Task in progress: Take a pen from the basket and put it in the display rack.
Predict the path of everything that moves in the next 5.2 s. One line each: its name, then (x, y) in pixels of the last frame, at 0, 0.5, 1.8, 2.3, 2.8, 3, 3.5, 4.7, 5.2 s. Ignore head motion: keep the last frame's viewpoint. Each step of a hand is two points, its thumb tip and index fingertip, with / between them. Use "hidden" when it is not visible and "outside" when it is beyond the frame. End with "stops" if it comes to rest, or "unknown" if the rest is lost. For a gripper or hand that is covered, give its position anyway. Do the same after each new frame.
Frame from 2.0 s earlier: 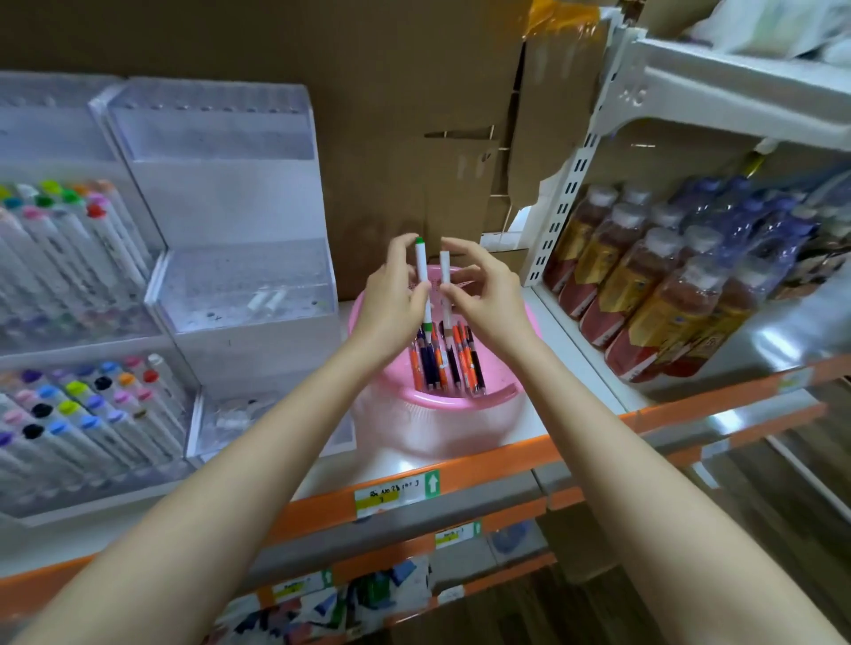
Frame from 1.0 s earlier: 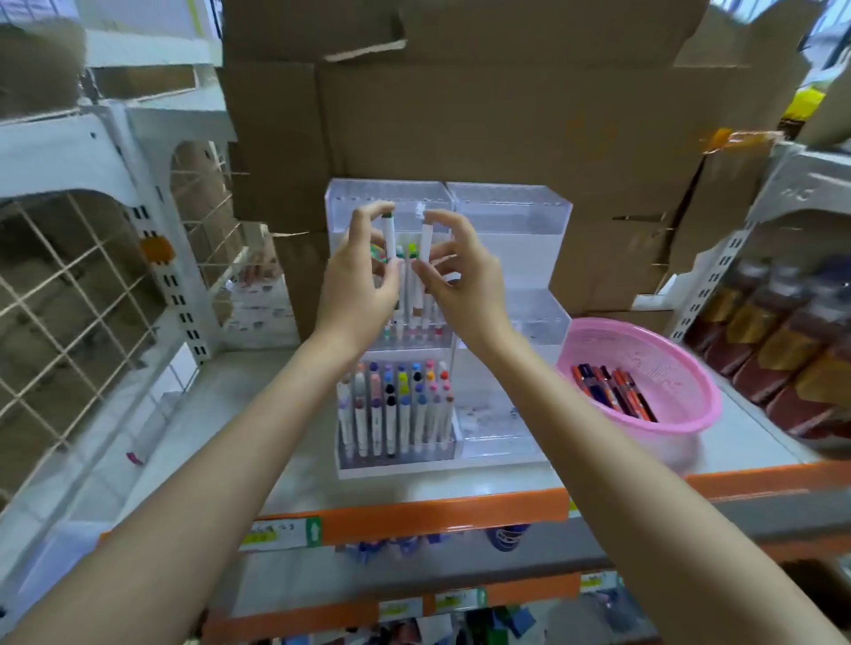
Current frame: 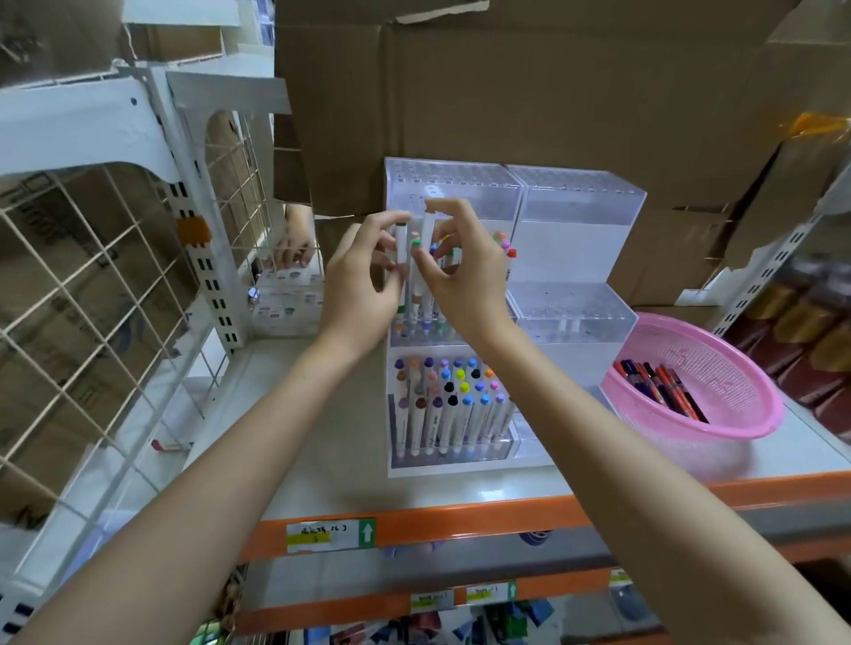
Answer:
white marker with green cap: (402, 270) (400, 288) (401, 299) stops
white marker with brownish cap: (424, 255) (425, 264) (417, 299) stops
red pen: hidden hidden hidden hidden hidden hidden hidden (636, 408) (641, 382)
left hand: (400, 266)/(406, 214) (401, 289)/(405, 243) (399, 293)/(407, 254) unknown
right hand: (415, 246)/(427, 208) (416, 258)/(426, 222) (418, 274)/(417, 256) (421, 281)/(428, 237) (478, 275)/(490, 230) (547, 288)/(564, 244) (680, 342)/(694, 307) (673, 390)/(684, 380) (679, 391)/(673, 372)

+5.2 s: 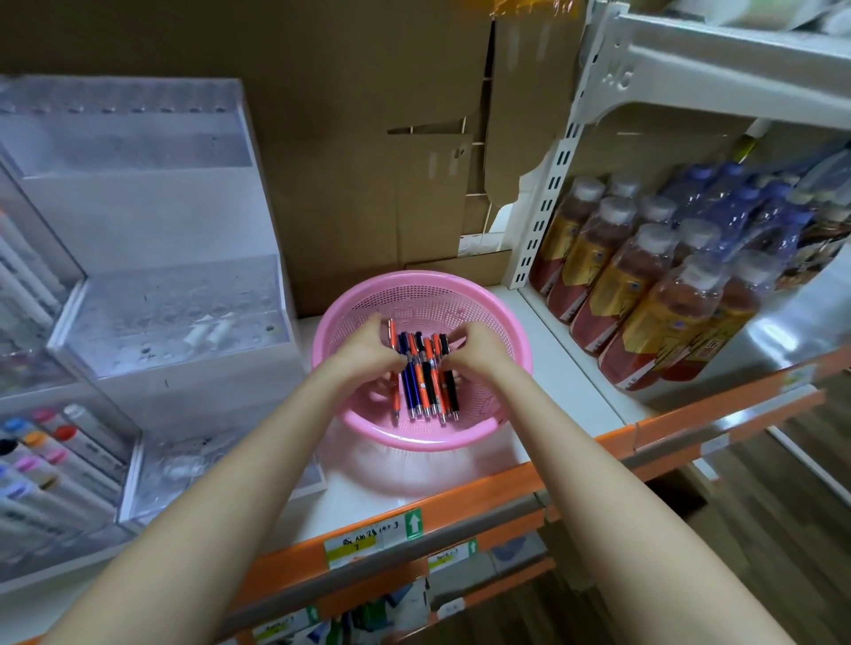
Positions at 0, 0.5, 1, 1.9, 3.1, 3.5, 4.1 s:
red pen: (395, 366) (394, 338) (331, 317) (57, 479) (124, 502) stops
black pen: (449, 379) (431, 344) (356, 311) (126, 439) (152, 482) (144, 489) (156, 483)
left hand: (400, 368)/(396, 323) (402, 318)/(411, 288) (340, 279)/(342, 231) (71, 435)/(49, 410) (134, 481)/(115, 440) (119, 474)/(116, 442) (129, 472)/(104, 452)
right hand: (446, 367)/(447, 342) (430, 336)/(428, 297) (344, 288)/(348, 238) (133, 419)/(101, 367) (150, 467)/(140, 420) (148, 479)/(129, 430) (146, 470)/(129, 433)

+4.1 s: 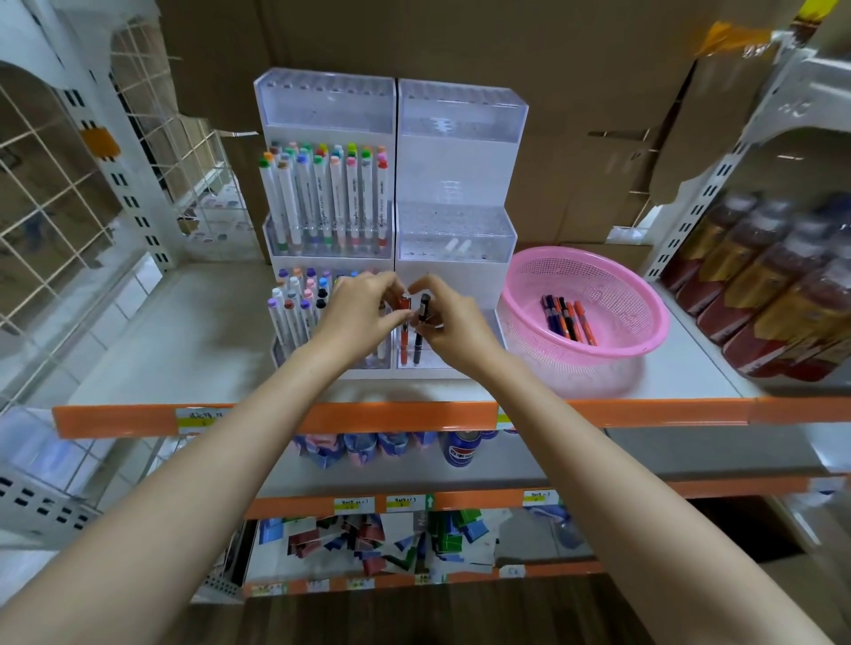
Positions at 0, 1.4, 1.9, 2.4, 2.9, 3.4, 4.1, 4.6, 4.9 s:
dark blue pen: hidden hidden hidden hidden (551, 339) (550, 330) (565, 295) (578, 262) (530, 261)
red pen: hidden hidden hidden hidden (580, 330) (578, 335) (582, 307) (574, 284) (532, 268)
left hand: (417, 314)/(405, 299) (415, 303)/(413, 282) (506, 323)/(509, 298) (574, 313)/(571, 306) (568, 329)/(556, 307) (558, 336)/(549, 306) (569, 286)/(566, 261) (584, 245)/(590, 213) (542, 240)/(543, 206)
right hand: (415, 320)/(412, 295) (415, 319)/(425, 287) (511, 319)/(526, 270) (584, 319)/(584, 301) (575, 317)/(574, 307) (577, 329)/(582, 302) (582, 299)/(574, 278) (575, 254)/(573, 227) (527, 245)/(534, 215)

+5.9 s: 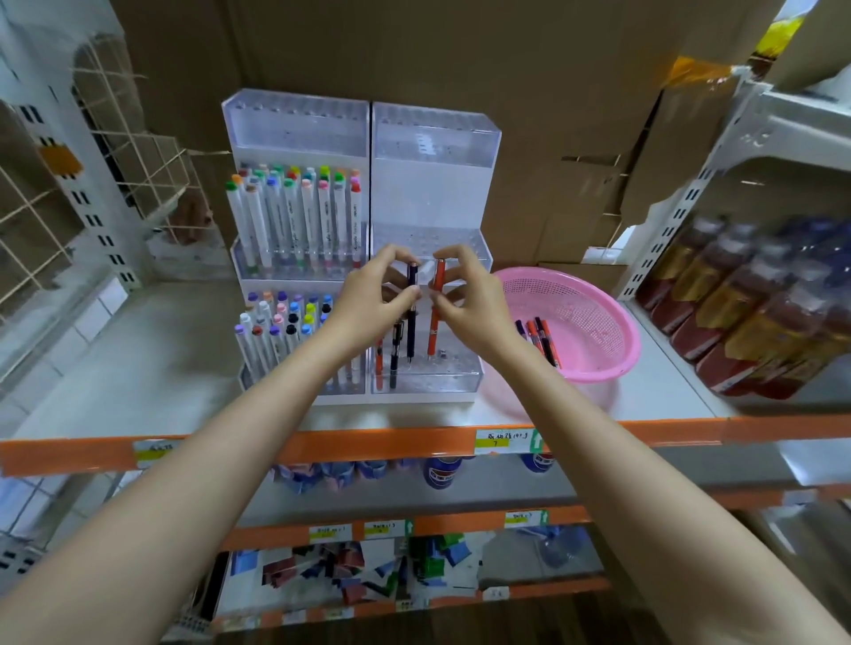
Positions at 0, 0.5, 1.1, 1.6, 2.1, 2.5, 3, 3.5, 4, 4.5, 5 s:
dark blue pen: (412, 313) (412, 326) (409, 350) stops
red pen: (436, 309) (434, 311) (435, 313) (436, 314) (439, 314) (434, 318) (427, 329) (426, 353) stops
left hand: (419, 286)/(420, 265) (423, 304)/(419, 288) (416, 324)/(421, 315) (417, 327)/(425, 315) (411, 328)/(425, 311) (408, 333)/(420, 314) (404, 342)/(402, 314) (393, 352)/(392, 313) (392, 355)/(392, 313) (393, 354)/(394, 312) (400, 351)/(398, 308)
right hand: (432, 291)/(437, 258) (428, 293)/(434, 261) (434, 294)/(436, 263) (435, 296)/(438, 265) (437, 296)/(440, 264) (435, 300)/(442, 274) (420, 315)/(431, 292) (429, 335)/(416, 321) (413, 339)/(422, 333) (410, 338)/(432, 346) (421, 340)/(427, 333)

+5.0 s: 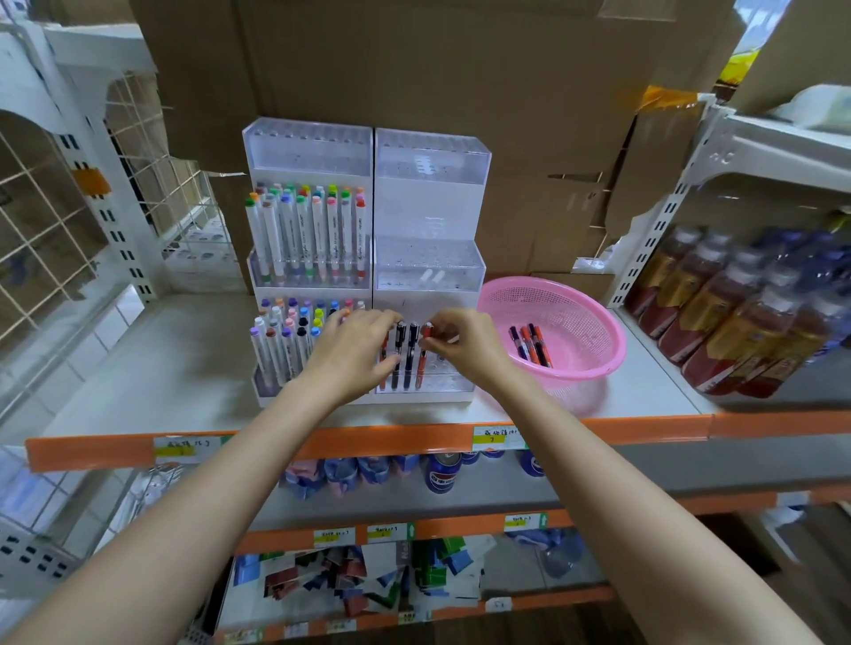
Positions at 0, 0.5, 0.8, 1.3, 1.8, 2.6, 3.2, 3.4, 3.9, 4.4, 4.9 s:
dark blue pen: (519, 344) (519, 344) (519, 344) (519, 344) (521, 349) (544, 319) (499, 297) (461, 309) (438, 320) (435, 324) (436, 350)
red pen: hidden hidden hidden (545, 343) (561, 365) (558, 328) (503, 305) (473, 308) (464, 314) stops
left hand: (402, 351)/(399, 312) (463, 344)/(460, 296) (532, 337)/(533, 302) (526, 346)/(522, 341) (518, 353)/(522, 334) (540, 304)/(545, 289) (501, 279)/(509, 260) (465, 281)/(468, 268) (451, 300)/(440, 287) (453, 308)/(433, 293) (453, 338)/(438, 319)
right hand: (421, 341)/(426, 335) (483, 328)/(489, 298) (538, 332)/(547, 306) (550, 344)/(551, 334) (552, 344)/(544, 339) (555, 311)/(548, 295) (497, 281)/(498, 260) (463, 289)/(468, 265) (460, 298)/(457, 273) (454, 293)/(450, 267) (457, 299)/(451, 273)

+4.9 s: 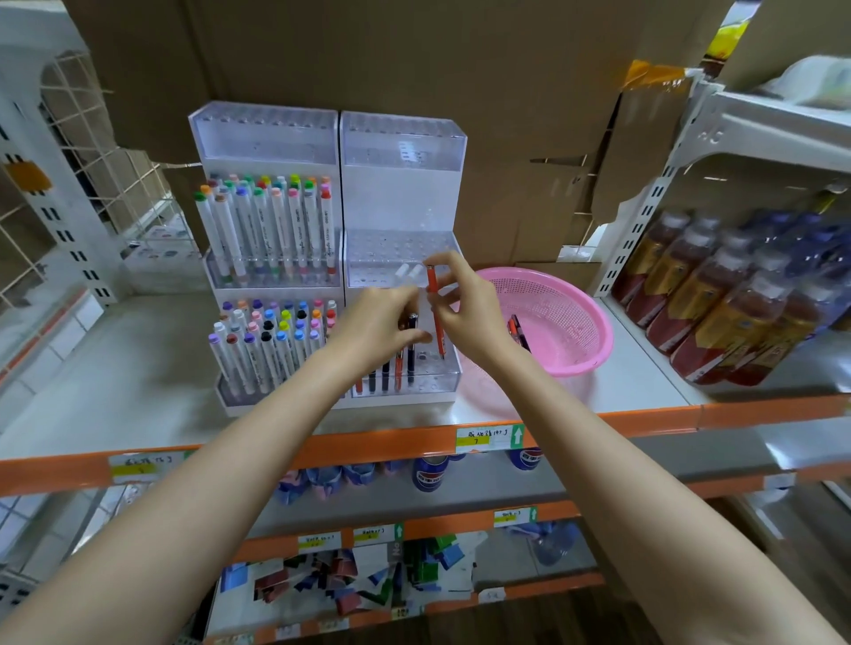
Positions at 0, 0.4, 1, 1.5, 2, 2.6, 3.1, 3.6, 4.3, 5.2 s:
red pen: (436, 311) (441, 313) (438, 316) (430, 324) (433, 330) (428, 350) (426, 358) (424, 357) (426, 348) (426, 348)
red pen: (513, 332) (513, 332) (513, 332) (513, 332) (513, 332) (513, 332) (513, 332) (513, 332) (513, 332) (520, 366)
black pen: (521, 335) (521, 335) (521, 335) (521, 335) (521, 335) (521, 335) (521, 335) (521, 335) (521, 335) (537, 345)
left hand: (431, 337)/(414, 318) (434, 337)/(410, 318) (429, 333)/(407, 321) (419, 334)/(405, 324) (420, 336)/(407, 328) (418, 333)/(404, 325) (418, 334)/(405, 327) (423, 337)/(407, 326) (529, 320)/(525, 307) (523, 350)/(513, 334)
right hand: (435, 295)/(427, 268) (438, 296)/(432, 268) (436, 297)/(437, 269) (435, 304)/(429, 277) (443, 317)/(432, 291) (432, 339)/(427, 320) (420, 347)/(429, 339) (423, 345)/(426, 337) (532, 337)/(533, 309) (525, 344)/(521, 330)

